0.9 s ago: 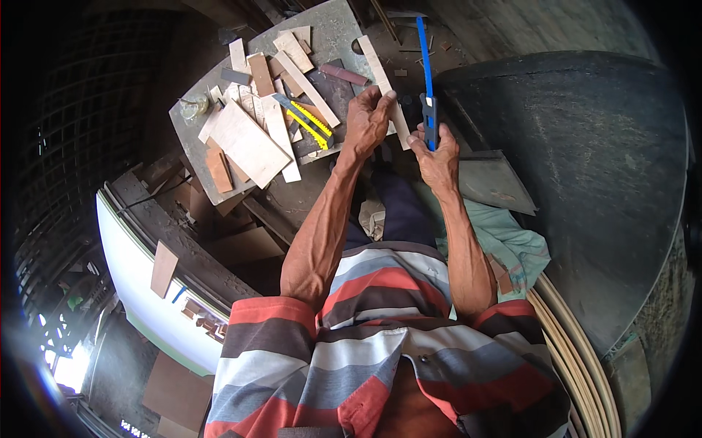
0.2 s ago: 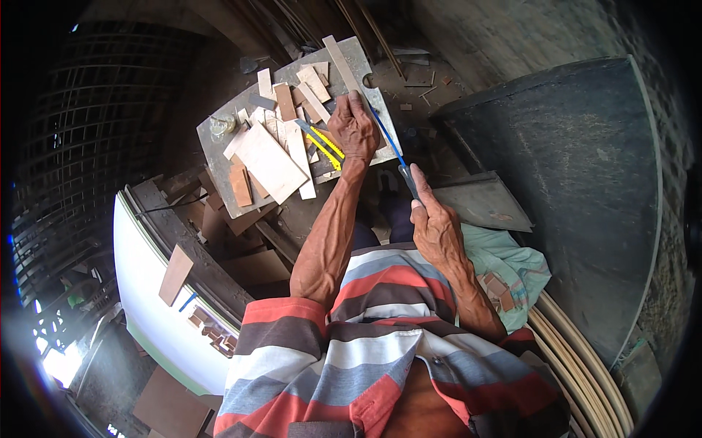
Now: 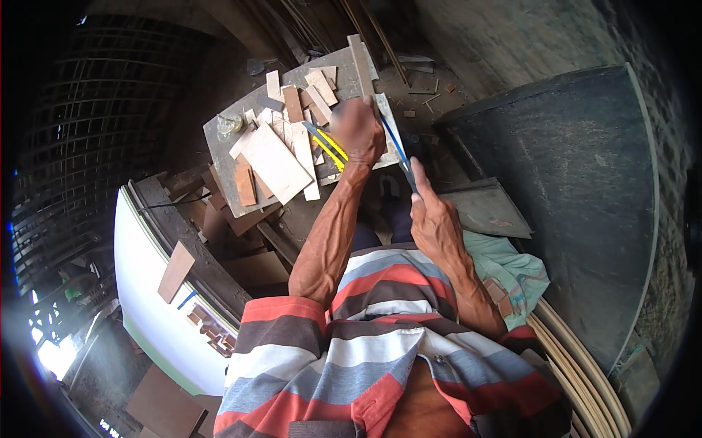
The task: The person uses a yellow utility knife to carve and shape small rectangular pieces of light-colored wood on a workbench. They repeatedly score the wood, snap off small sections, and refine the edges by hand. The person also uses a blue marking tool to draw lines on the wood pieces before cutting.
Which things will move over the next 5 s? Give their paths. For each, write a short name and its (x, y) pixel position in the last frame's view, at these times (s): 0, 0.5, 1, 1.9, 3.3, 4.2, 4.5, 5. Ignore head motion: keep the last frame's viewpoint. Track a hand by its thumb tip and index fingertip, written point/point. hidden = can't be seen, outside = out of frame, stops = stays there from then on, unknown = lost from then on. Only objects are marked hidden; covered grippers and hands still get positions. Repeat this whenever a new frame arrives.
long light wood strip: (366, 88) (322, 91) (325, 104) (259, 147) (251, 129) (276, 185) (289, 171) (300, 176)
small hacksaw with blue blade: (406, 164) (406, 121) (344, 77) (346, 96) (337, 106) stops
yellow utility knife: (328, 148) (328, 148) (328, 148) (328, 148) (296, 137) (341, 99) (338, 141) (340, 145)
left hand: (365, 97)/(363, 114) (324, 92)/(334, 104) (316, 106)/(329, 124) (252, 144)/(274, 133) (244, 142)/(262, 133) (263, 174)/(289, 153) (275, 154)/(292, 130) (284, 156)/(302, 133)
right hand: (415, 200)/(416, 159) (401, 154)/(394, 144) (332, 118)/(338, 126) (354, 119)/(361, 104) (284, 152)/(294, 152) (307, 117)/(309, 109) (325, 153)/(338, 160) (308, 162)/(337, 140)

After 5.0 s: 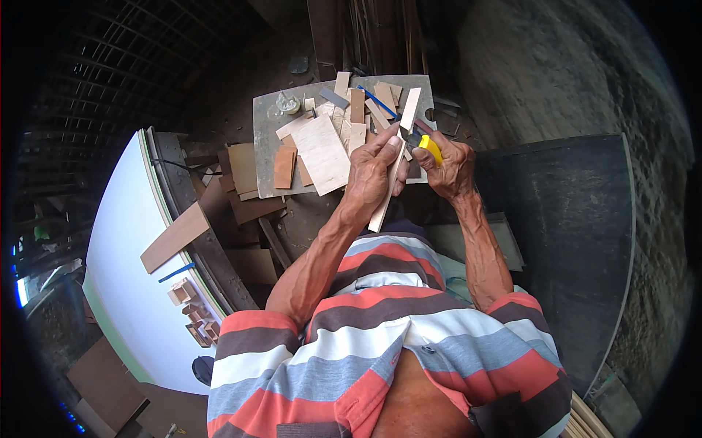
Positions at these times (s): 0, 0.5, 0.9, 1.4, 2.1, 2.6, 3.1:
long light wood strip: (396, 160) (401, 181) (383, 159) (386, 159) (388, 168) (389, 165) (382, 175)
yellow utility knife: (428, 147) (504, 129) (420, 145) (420, 135) (429, 146) (422, 140) (494, 124)
left hand: (395, 137)/(403, 127) (398, 164)/(408, 145) (380, 140)/(387, 127) (384, 138)/(394, 127) (387, 147)/(401, 139) (389, 145)/(396, 133) (386, 165)/(391, 146)
right hand: (412, 149)/(426, 142) (487, 117)/(483, 126) (404, 146)/(418, 151) (403, 141)/(424, 143) (416, 147)/(431, 150) (410, 142)/(423, 146) (481, 115)/(477, 126)

